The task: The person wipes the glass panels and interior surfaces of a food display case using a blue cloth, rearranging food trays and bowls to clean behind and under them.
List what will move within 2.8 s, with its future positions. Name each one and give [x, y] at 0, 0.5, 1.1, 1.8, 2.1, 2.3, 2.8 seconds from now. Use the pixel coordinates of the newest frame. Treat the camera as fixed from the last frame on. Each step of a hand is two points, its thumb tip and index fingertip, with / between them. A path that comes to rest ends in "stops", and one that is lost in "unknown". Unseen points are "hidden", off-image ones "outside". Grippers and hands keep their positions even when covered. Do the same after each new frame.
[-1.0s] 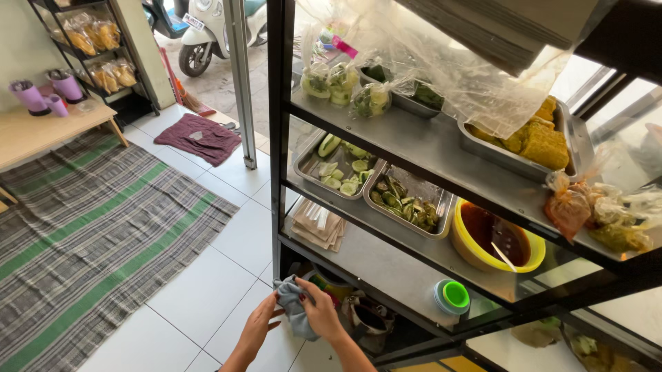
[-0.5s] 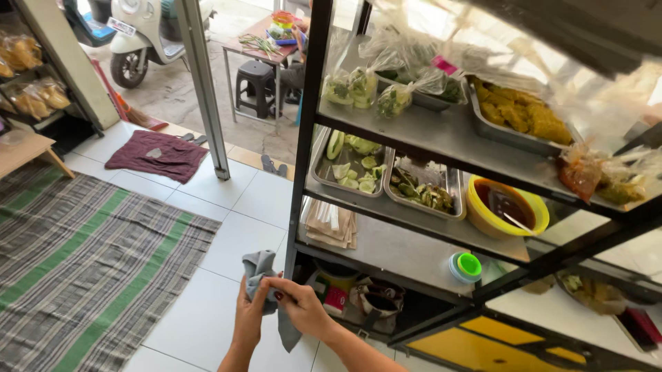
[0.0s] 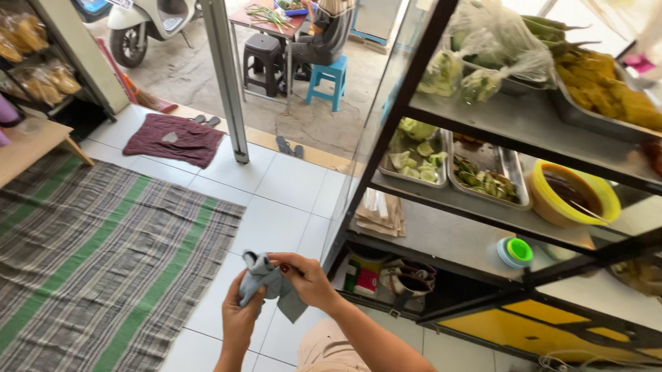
blue cloth: [269, 284] [239, 218] [342, 98] [435, 24] outside [402, 135] [433, 82]
left hand: [263, 288]/[253, 270] [225, 219]/[222, 201] [326, 79]/[338, 75] [416, 30]/[439, 5] [436, 5]/outside [390, 136]/[400, 138] [421, 99]/[426, 71]
right hand: [285, 269]/[269, 256] [317, 167]/[316, 154] [393, 141]/[409, 126] [381, 131]/[395, 127] [378, 141]/[405, 161] [394, 173]/[423, 182] [408, 206]/[427, 210]

